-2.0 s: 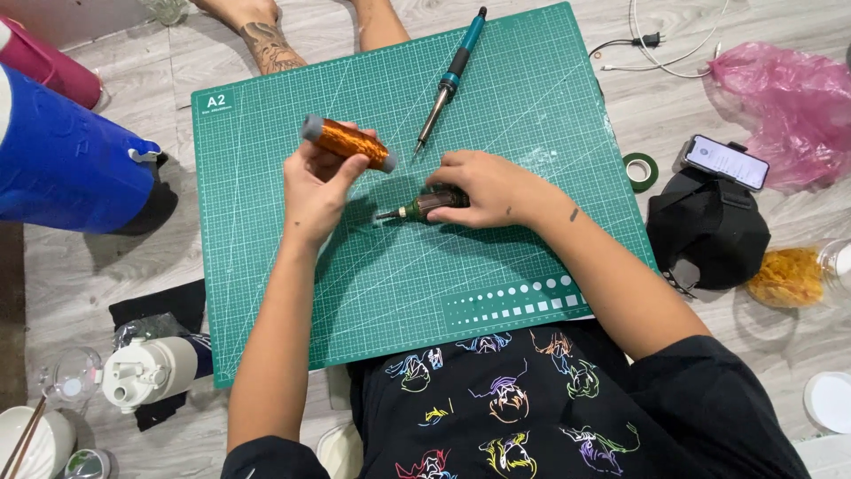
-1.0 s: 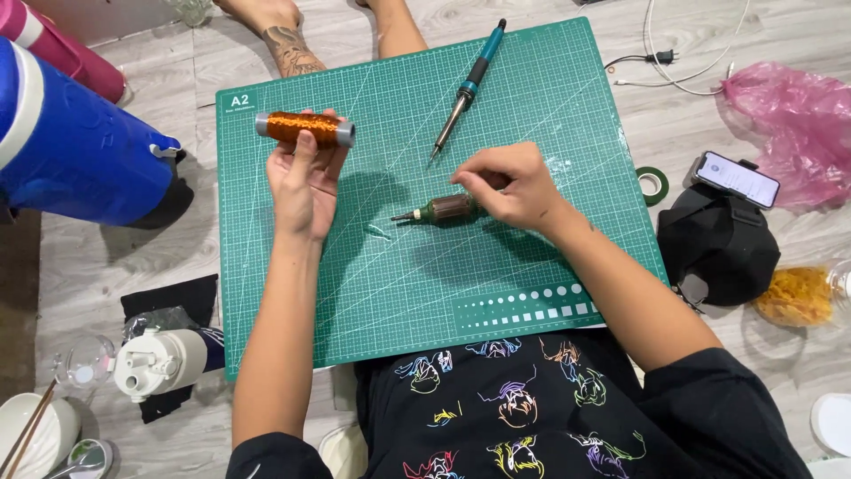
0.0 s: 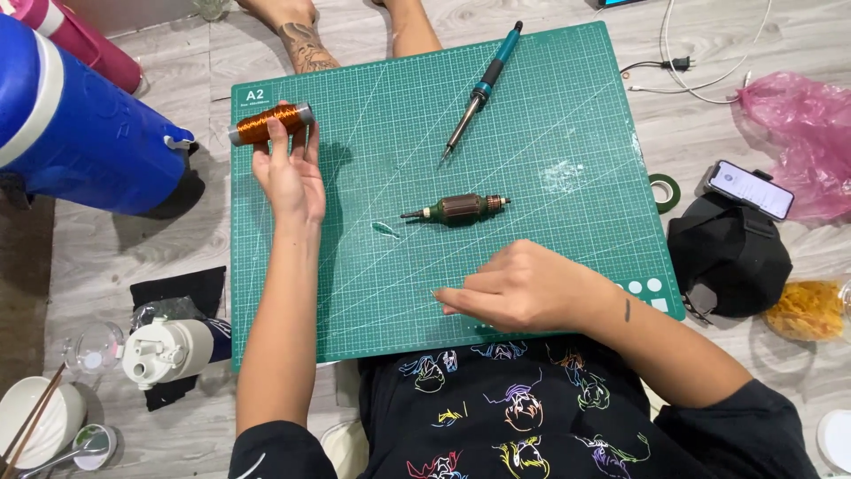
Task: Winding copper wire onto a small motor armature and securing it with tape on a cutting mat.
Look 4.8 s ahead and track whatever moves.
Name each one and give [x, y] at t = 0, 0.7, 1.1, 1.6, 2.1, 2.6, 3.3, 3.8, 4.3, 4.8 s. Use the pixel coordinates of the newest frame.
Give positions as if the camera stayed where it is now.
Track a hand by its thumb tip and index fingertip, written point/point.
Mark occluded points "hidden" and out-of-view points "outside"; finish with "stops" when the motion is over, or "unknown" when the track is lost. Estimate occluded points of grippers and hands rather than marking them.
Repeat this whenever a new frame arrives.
spool of copper wire: [271, 125] [270, 118] [337, 130] [386, 148] [381, 146] [369, 141] [384, 149] [318, 130] [284, 129] [258, 127]
left hand: [267, 120]/[270, 122] [265, 119]/[266, 113] [335, 135]/[334, 118] [389, 156]/[387, 129] [385, 152]/[382, 131] [373, 145]/[367, 128] [398, 156]/[388, 130] [322, 133]/[316, 118] [276, 129]/[284, 126] [252, 128]/[261, 124]
right hand: [449, 297]/[437, 296] [467, 329]/[466, 310] [459, 235]/[458, 184] [433, 193]/[421, 165] [426, 206]/[411, 197] [422, 216]/[412, 209] [465, 194]/[451, 197] [511, 163]/[503, 170] [517, 198]/[513, 208] [624, 192]/[610, 188]

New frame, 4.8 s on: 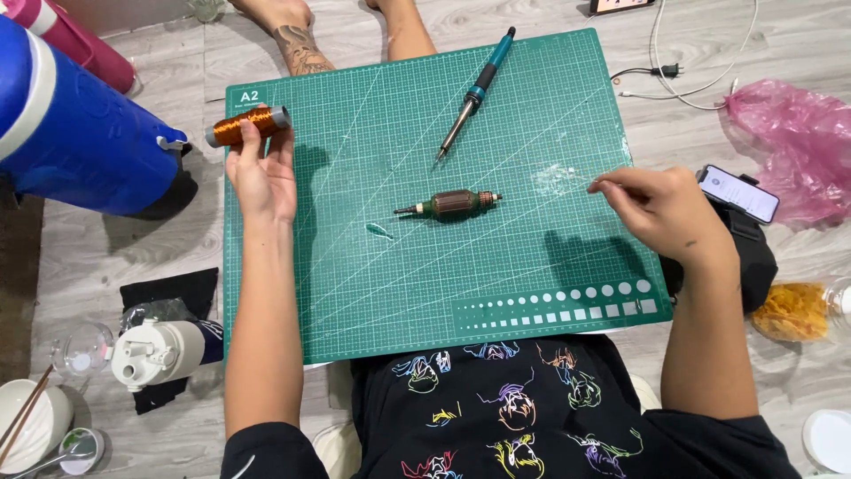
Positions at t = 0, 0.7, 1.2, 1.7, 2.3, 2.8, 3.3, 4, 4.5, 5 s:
spool of copper wire: [249, 126] [281, 122] [293, 118] [292, 118] [292, 108] [329, 109] [347, 118] [347, 87] stops
left hand: [242, 128]/[252, 124] [309, 127]/[288, 113] [313, 130]/[297, 116] [312, 130]/[296, 115] [312, 124]/[291, 101] [329, 132]/[323, 91] [340, 131]/[342, 104] [362, 103]/[341, 71] [364, 101]/[333, 60] [346, 140]/[305, 93]
right hand: [610, 191]/[596, 187] [611, 229]/[598, 227] [639, 229]/[624, 225] [665, 226]/[652, 224] [686, 233]/[672, 232] [704, 236]/[694, 236] [724, 236]/[711, 238] [813, 261]/[785, 267] [745, 275]/[722, 280] [692, 278]/[675, 285]

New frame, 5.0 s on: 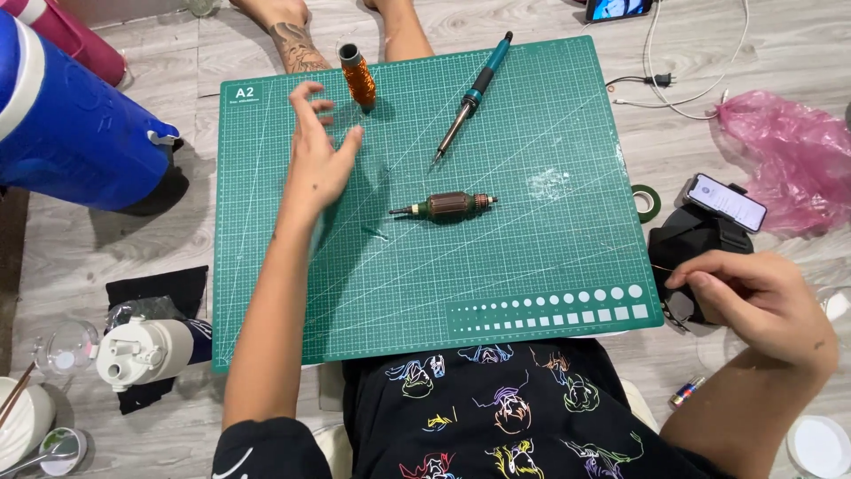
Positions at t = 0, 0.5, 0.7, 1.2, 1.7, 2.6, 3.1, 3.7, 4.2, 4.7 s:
left hand: [354, 132]/[315, 82] [528, 298]/[516, 282] [515, 293]/[481, 228] [461, 275]/[476, 284] [438, 193]/[446, 203] [431, 173]/[432, 184] [409, 161]/[407, 172] [381, 142]/[381, 154] [419, 169]/[420, 175] [439, 175]/[441, 179]
right hand: [697, 281]/[680, 288] [511, 238]/[488, 248] [484, 234]/[468, 245] [476, 204]/[453, 180] [481, 165]/[468, 168] [459, 170]/[451, 163] [470, 167]/[463, 162] [485, 161]/[474, 158] [470, 177]/[456, 155] [461, 171]/[452, 173]

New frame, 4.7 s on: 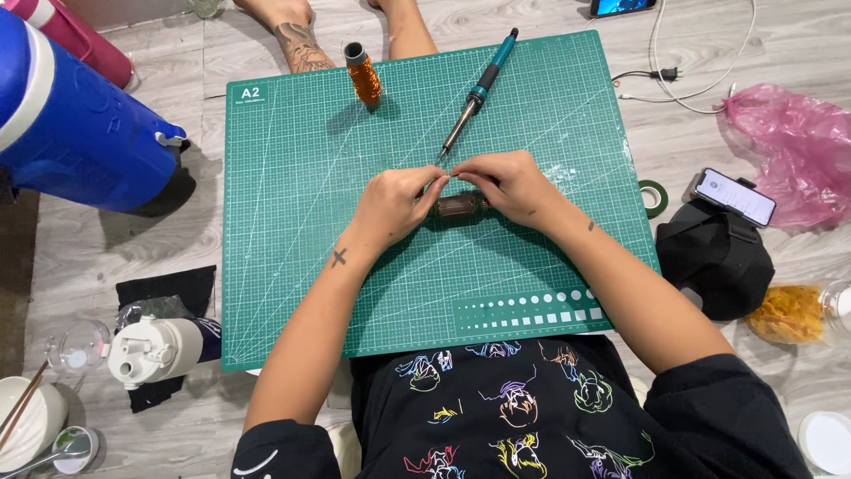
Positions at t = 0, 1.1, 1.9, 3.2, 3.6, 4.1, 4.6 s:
left hand: [440, 176]/[443, 180] [437, 184]/[439, 190] [446, 188]/[446, 191] [404, 167]/[402, 184] [430, 184]/[423, 201] [443, 194]/[432, 195] [468, 234]/[468, 188]
right hand: [463, 172]/[454, 174] [486, 158]/[473, 159] [467, 185]/[462, 175] [474, 174]/[467, 170] [459, 186]/[452, 169] [468, 173]/[455, 167] [489, 176]/[481, 176]

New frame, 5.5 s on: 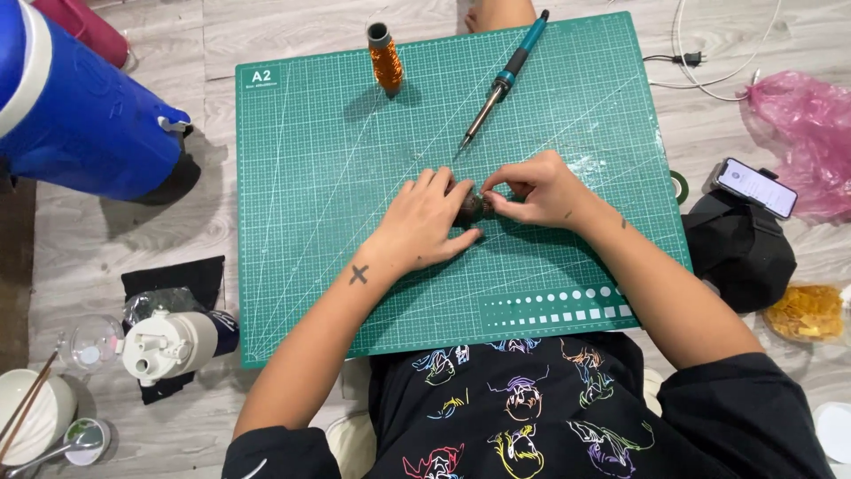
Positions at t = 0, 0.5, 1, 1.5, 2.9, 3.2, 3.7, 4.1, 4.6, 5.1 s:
small motor armature: [464, 206] [457, 205] [457, 206] [454, 202] [429, 181] [440, 197] [455, 217] [432, 191] [455, 217] [447, 208]
left hand: [476, 232]/[467, 184] [467, 219]/[448, 193] [466, 221]/[459, 189] [465, 216]/[454, 190] [447, 186]/[421, 176] [451, 211]/[428, 192] [470, 232]/[450, 199] [446, 204]/[424, 173] [470, 232]/[450, 200] [472, 215]/[457, 189]
right hand: [491, 193]/[484, 189] [484, 193]/[477, 190] [492, 183]/[483, 180] [491, 182]/[481, 180] [475, 198]/[463, 197] [473, 206]/[472, 206] [484, 181]/[479, 193] [468, 212]/[468, 214] [486, 179]/[478, 185] [482, 191]/[473, 188]

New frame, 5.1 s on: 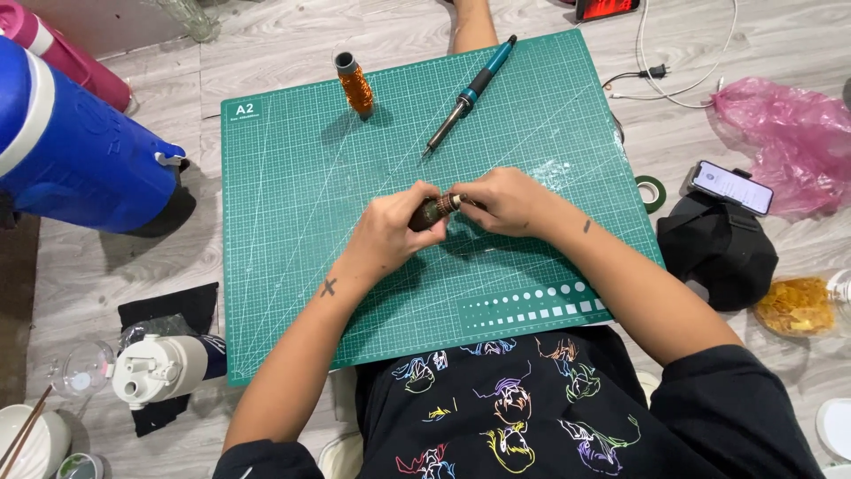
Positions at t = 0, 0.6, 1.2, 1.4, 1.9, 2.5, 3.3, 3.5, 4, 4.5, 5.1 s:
small motor armature: [425, 214] [411, 202] [415, 204] [414, 202] [413, 199] [403, 198] [414, 208] [418, 211] [420, 216] [427, 226] [421, 221]
left hand: [452, 222]/[436, 198] [439, 203]/[427, 189] [445, 206]/[433, 193] [440, 203]/[431, 192] [411, 197]/[429, 186] [423, 201]/[425, 190] [428, 214]/[422, 202] [434, 218]/[426, 205] [438, 225]/[426, 209] [442, 237]/[429, 221] [437, 226]/[422, 203]
right hand: [462, 200]/[453, 199] [463, 201]/[463, 202] [447, 212]/[447, 201] [448, 206]/[452, 205] [445, 203]/[442, 203] [444, 211]/[443, 210] [448, 205]/[438, 206] [449, 204]/[439, 207] [447, 207]/[436, 207] [450, 203]/[436, 197] [449, 213]/[449, 218]

